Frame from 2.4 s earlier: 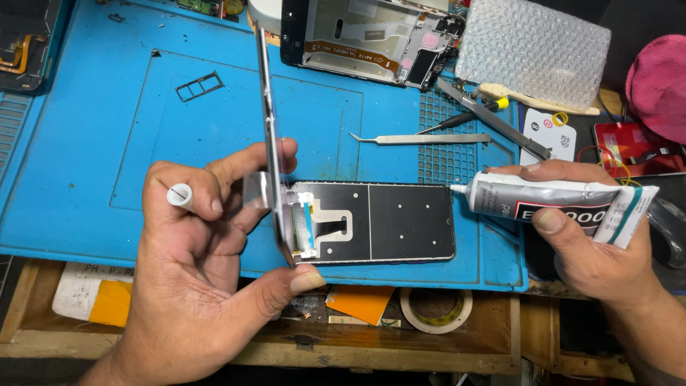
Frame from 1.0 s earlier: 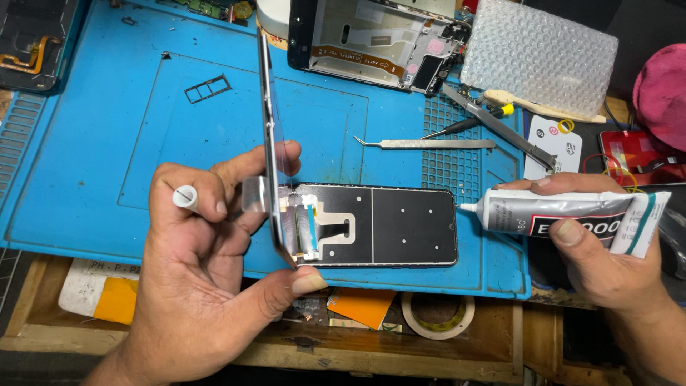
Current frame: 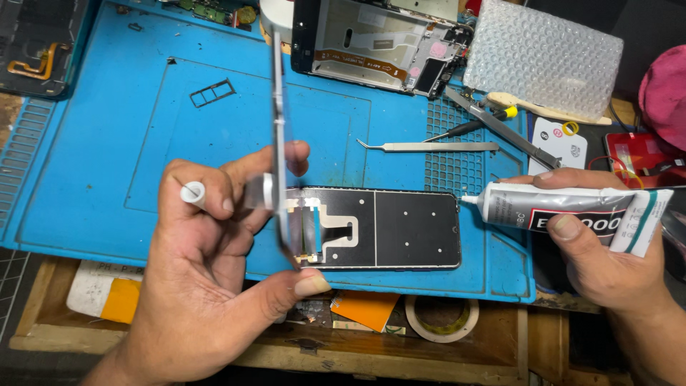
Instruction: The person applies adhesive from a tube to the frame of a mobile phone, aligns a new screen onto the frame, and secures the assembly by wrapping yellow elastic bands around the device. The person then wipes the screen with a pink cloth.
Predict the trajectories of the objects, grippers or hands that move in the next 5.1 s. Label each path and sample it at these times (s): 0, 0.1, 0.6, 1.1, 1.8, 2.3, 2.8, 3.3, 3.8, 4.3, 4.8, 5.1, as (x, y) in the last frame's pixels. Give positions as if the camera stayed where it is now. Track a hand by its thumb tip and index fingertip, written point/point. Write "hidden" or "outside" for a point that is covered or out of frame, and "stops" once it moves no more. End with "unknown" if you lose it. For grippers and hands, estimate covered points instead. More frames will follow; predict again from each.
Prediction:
silver and white adhesive tube: (570, 212) (565, 209) (473, 251) (415, 252) (415, 256) (419, 253) (423, 254) (433, 253) (437, 256) (449, 253) (458, 253) (463, 254)
small white tube cap with pin: (193, 193) (198, 189) (222, 191) (214, 177) (217, 176) (217, 176) (219, 176) (220, 175) (218, 177) (219, 176) (216, 176) (213, 176)
black replacement phone screen: (282, 150) (320, 148) (360, 200) (340, 161) (343, 163) (345, 162) (348, 161) (349, 160) (347, 160) (348, 158) stops
left hand: (315, 275)/(232, 211) (313, 283)/(235, 216) (306, 285)/(232, 230) (301, 282)/(233, 214) (303, 279)/(236, 211) (303, 281)/(238, 211) (305, 281)/(238, 213) (303, 280)/(239, 211) (305, 278)/(236, 214) (302, 277)/(235, 215) (302, 277)/(236, 212) (298, 274)/(254, 194)
right hand: (557, 218)/(546, 184) (557, 218)/(550, 185) (469, 264)/(475, 224) (403, 263)/(383, 227) (403, 269)/(384, 232) (408, 263)/(387, 223) (415, 264)/(393, 224) (419, 264)/(403, 228) (429, 267)/(406, 232) (437, 263)/(417, 228) (444, 260)/(428, 231) (452, 262)/(429, 230)

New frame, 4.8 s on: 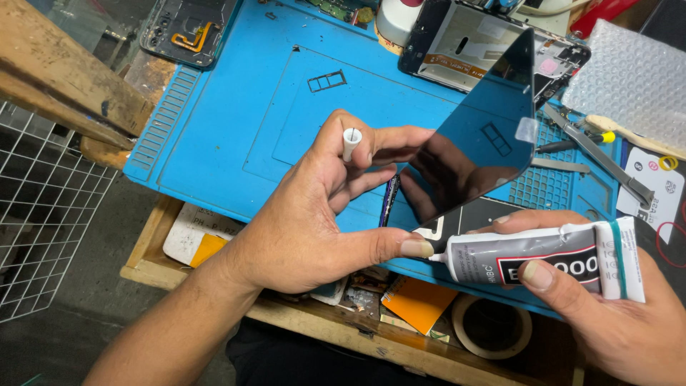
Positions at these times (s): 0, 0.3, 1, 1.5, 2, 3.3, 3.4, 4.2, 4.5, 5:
silver and white adhesive tube: (542, 258) (549, 259) (563, 264) (572, 266) (583, 268) (605, 278) (610, 280) (622, 281) (634, 283) (644, 286)
small white tube cap with pin: (350, 140) (351, 139) (354, 138) (353, 138) (354, 137) (357, 140) (357, 139) (361, 136) (363, 136) (367, 133)
black replacement phone screen: (478, 138) (478, 136) (480, 137) (476, 138) (476, 136) (466, 145) (465, 145) (465, 138) (468, 137) (474, 134)
left hand: (410, 244)/(361, 175) (410, 239)/(383, 161) (412, 246)/(368, 166) (409, 240)/(377, 162) (410, 239)/(383, 159) (420, 242)/(379, 166) (416, 241)/(375, 167) (415, 241)/(383, 162) (416, 240)/(385, 163) (424, 239)/(387, 161)
right hand: (528, 262)/(509, 233) (539, 265)/(512, 232) (554, 269)/(531, 239) (558, 273)/(540, 236) (570, 275)/(551, 239) (600, 283)/(564, 251) (602, 283)/(572, 252) (615, 288)/(580, 254) (622, 288)/(588, 255) (635, 288)/(598, 256)

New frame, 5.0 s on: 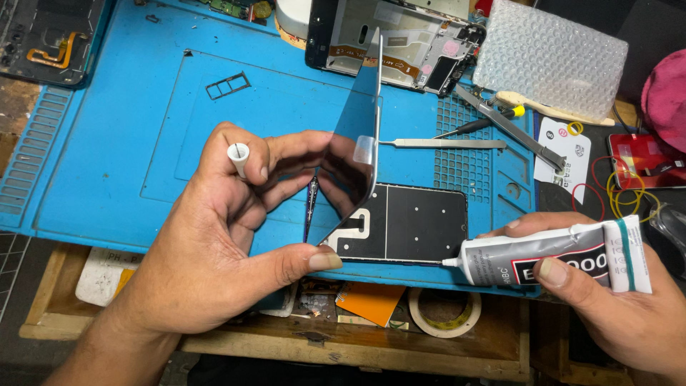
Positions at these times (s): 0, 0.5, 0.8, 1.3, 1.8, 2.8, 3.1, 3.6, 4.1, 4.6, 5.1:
silver and white adhesive tube: (553, 257) (561, 257) (565, 255) (570, 254) (574, 251) (578, 248) (577, 245) (576, 243) (574, 243) (574, 241) outside
small white tube cap with pin: (238, 155) (238, 155) (237, 155) (241, 157) (241, 154) (240, 152) (238, 153) (239, 152) (241, 151) (248, 151) (480, 180)
black replacement phone screen: (355, 142) (358, 141) (357, 142) (355, 145) (345, 143) (335, 145) (326, 144) (326, 143) (325, 146) (324, 149) (546, 216)
left hand: (324, 257)/(265, 183) (325, 258)/(266, 184) (324, 255)/(266, 181) (323, 258)/(267, 183) (323, 261)/(267, 182) (321, 259)/(267, 176) (319, 257)/(266, 176) (321, 256)/(267, 178) (323, 257)/(267, 177) (327, 255)/(275, 178) (497, 286)/(498, 180)
right hand: (545, 261)/(515, 234) (556, 264)/(525, 234) (560, 263)/(527, 233) (566, 259)/(534, 231) (570, 258)/(540, 229) (579, 251)/(548, 226) (576, 248)/(547, 222) (580, 245)/(548, 219) (578, 244)/(547, 218) (576, 243)/(549, 216) outside

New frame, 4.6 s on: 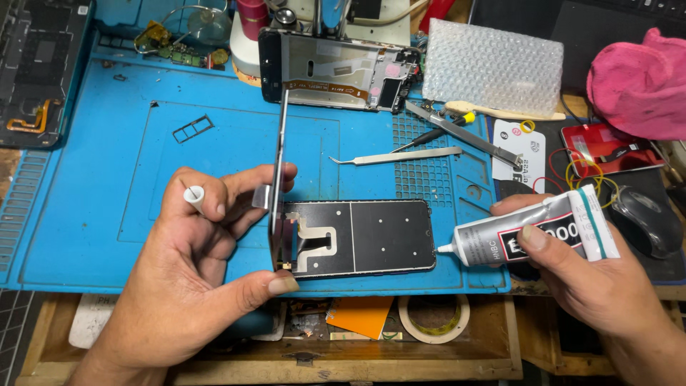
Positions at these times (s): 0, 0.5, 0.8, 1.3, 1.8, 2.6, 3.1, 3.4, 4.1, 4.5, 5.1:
silver and white adhesive tube: (530, 232) (682, 238) outside (456, 166) (421, 87) (410, 103) (388, 102) (377, 102) (368, 121) (368, 123) (368, 149)
small white tube cap with pin: (194, 196) (407, 192) (414, 174) (431, 136) (417, 102) (414, 88) (412, 85) (543, 93) (449, 51) (443, 54) (414, 124)
black replacement phone screen: (278, 180) (486, 213) (483, 235) (439, 230) stops
left hand: (282, 279)/(221, 216) (440, 285)/(421, 190) (444, 284)/(457, 224) (508, 205)/(453, 165) (420, 117)/(427, 99) (413, 118)/(438, 48) (402, 119)/(444, 39) (399, 103)/(435, 13) (400, 102)/(423, 52) (399, 102)/(423, 57) (407, 161)/(431, 71)
right hand: (530, 234)/(507, 211) outside outside (490, 362)/(593, 213) (574, 203)/(572, 144) (444, 186)/(480, 126) (412, 104)/(428, 65) (515, 107)/(555, 64) (452, 64)/(469, 32) (448, 66)/(464, 35) (434, 127)/(425, 101)

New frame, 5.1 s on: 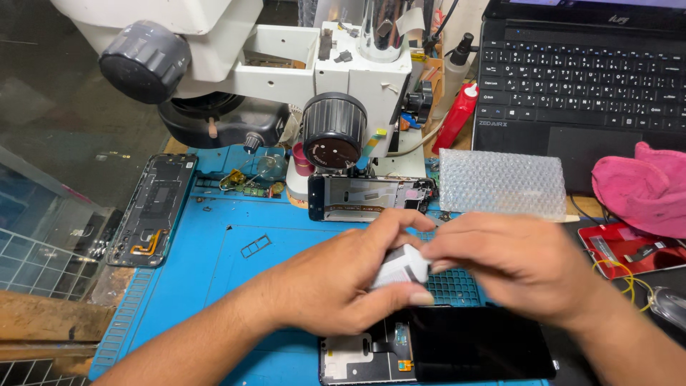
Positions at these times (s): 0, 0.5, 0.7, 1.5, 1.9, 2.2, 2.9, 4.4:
silver and white adhesive tube: (398, 268) (369, 229) (396, 250) (574, 229) stops
small white tube cap with pin: (429, 259) (416, 240) (400, 275) hidden hidden hidden hidden hidden
black replacement phone screen: (477, 344) (477, 344) (477, 344) (477, 344) (477, 344) (477, 344) (480, 350) (391, 352)
left hand: (423, 300)/(434, 224) (420, 250)/(410, 206) (504, 366)/(478, 260) outside outside outside outside/(247, 343) outside/(277, 351)
right hand: (447, 260)/(434, 243) (433, 278)/(450, 219) (442, 355)/(484, 246) outside outside outside outside/(477, 336) outside/(378, 349)

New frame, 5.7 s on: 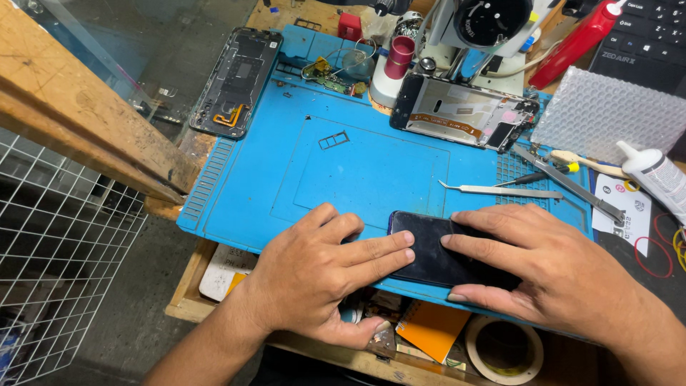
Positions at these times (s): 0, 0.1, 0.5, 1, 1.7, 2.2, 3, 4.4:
black replacement phone screen: (453, 252) (454, 252) (469, 248) (479, 243) (477, 244) (477, 245) (507, 255) (564, 165)
purple-edged phone frame: (452, 254) (452, 254) (452, 254) (452, 254) (452, 254) (452, 254) (474, 250) (510, 180)
left hand: (383, 326)/(404, 249) (383, 324)/(402, 249) (380, 321)/(406, 249) (378, 317)/(411, 246) (381, 315)/(409, 248) (387, 309)/(410, 249) (455, 255)/(452, 217) (550, 143)/(563, 132)
right hand: (460, 298)/(453, 244) (459, 299)/(453, 245) (461, 296)/(451, 239) (463, 292)/(454, 236) (467, 301)/(456, 238) (476, 279)/(454, 241) (489, 263)/(481, 234) (557, 158)/(551, 113)

